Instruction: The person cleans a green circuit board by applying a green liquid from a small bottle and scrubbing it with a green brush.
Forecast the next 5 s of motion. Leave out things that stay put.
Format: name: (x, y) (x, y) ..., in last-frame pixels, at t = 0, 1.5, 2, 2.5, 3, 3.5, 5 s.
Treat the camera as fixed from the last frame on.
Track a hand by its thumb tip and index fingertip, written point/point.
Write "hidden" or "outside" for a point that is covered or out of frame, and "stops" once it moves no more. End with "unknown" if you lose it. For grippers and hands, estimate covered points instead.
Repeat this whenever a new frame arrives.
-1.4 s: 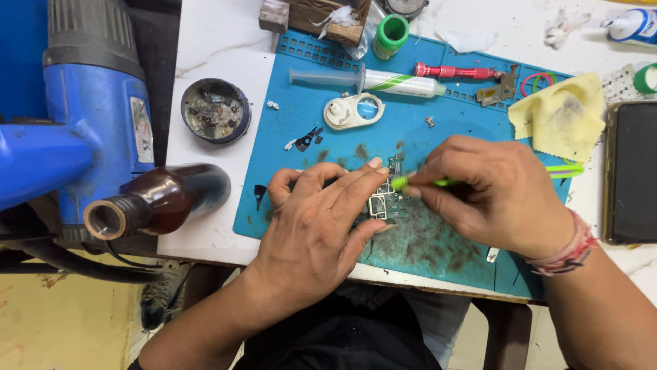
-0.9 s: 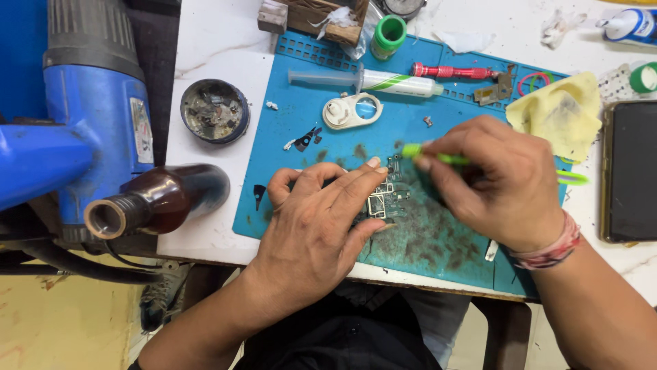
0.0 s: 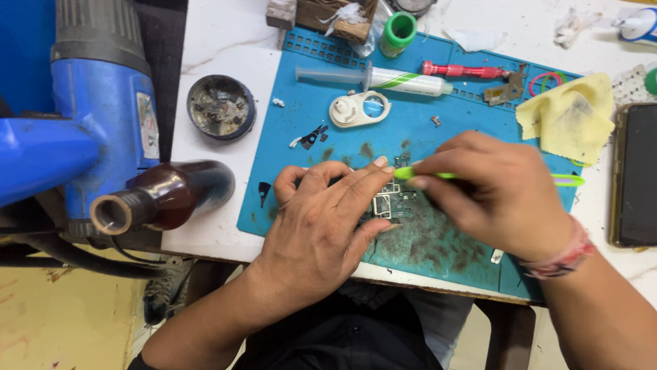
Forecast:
lime green toothbrush: (489, 177) (489, 189) (506, 188) (494, 210) (511, 181) (502, 184) (485, 191)
small green circuit board: (389, 191) (387, 185) (387, 177) (385, 176) (393, 196) (383, 198) (379, 198)
left hand: (385, 229)/(387, 171) (392, 244)/(392, 171) (391, 236)/(379, 229) (392, 226)/(395, 195) (387, 239)/(387, 195) (390, 237)/(389, 192) (379, 231)/(397, 178)
right hand: (422, 188)/(423, 176) (434, 195)/(437, 179) (453, 207)/(446, 197) (437, 235)/(426, 224) (442, 187)/(442, 171) (442, 194)/(436, 180) (434, 215)/(421, 205)

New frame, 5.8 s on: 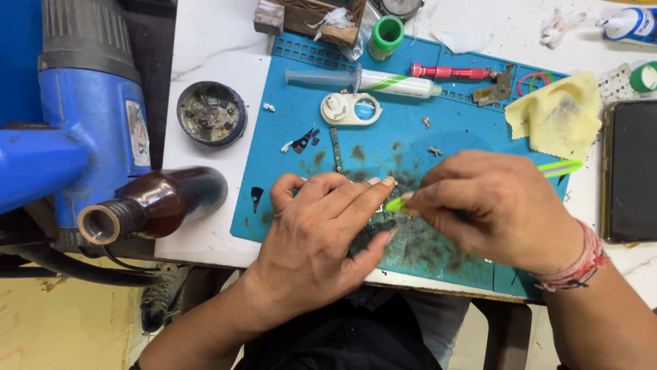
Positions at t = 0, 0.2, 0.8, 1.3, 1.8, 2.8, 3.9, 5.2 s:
lime green toothbrush: (483, 185) (482, 186) (489, 187) (487, 188) (487, 188) (494, 183) (502, 167) (481, 195)
right hand: (422, 215)/(411, 204) (420, 214)/(413, 202) (419, 215)/(418, 202) (418, 208)/(417, 196) (418, 212)/(416, 200) (419, 202)/(421, 191) (436, 193)/(431, 185) (413, 221)/(410, 209)

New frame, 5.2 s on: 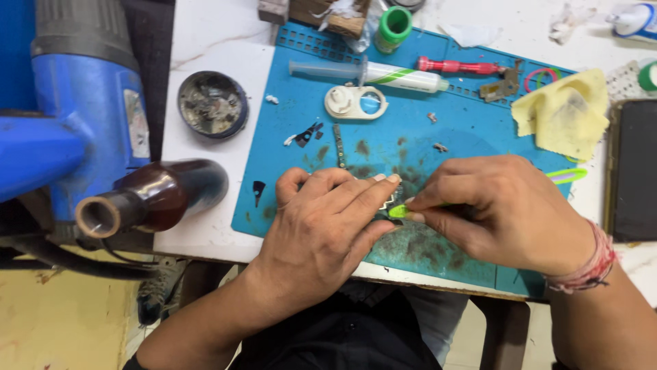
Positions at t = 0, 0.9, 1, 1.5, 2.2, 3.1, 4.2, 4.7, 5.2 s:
lime green toothbrush: (487, 192) (493, 185) (485, 186) (482, 184) (483, 181) (535, 153) (480, 190) (480, 192) (497, 176)
left hand: (392, 230)/(394, 178) (393, 230)/(394, 174) (392, 230)/(393, 174) (393, 230)/(394, 173) (393, 230)/(394, 170) (390, 231)/(394, 174) (382, 231)/(372, 189) (384, 232)/(373, 188) (387, 231)/(375, 183)
right hand: (416, 217)/(413, 206) (416, 201)/(417, 190) (414, 206)/(414, 193) (414, 204)/(415, 194) (415, 195)/(416, 184) (467, 139)/(477, 127) (415, 213)/(409, 201) (411, 213)/(408, 201) (426, 184)/(429, 171)

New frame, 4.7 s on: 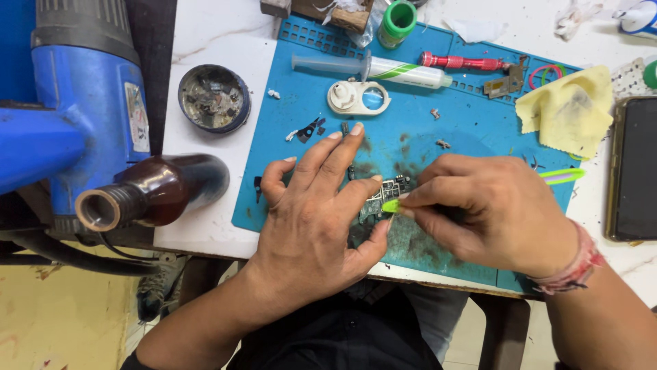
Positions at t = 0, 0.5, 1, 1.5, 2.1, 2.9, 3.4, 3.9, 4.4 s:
lime green toothbrush: (483, 190) (500, 175) (480, 199) (466, 197) (488, 190) (488, 194) (490, 195) (486, 197) (485, 197)
right hand: (413, 211)/(410, 198) (428, 182)/(431, 168) (416, 225)/(406, 214) (403, 220)/(391, 207) (409, 214)/(402, 205) stops

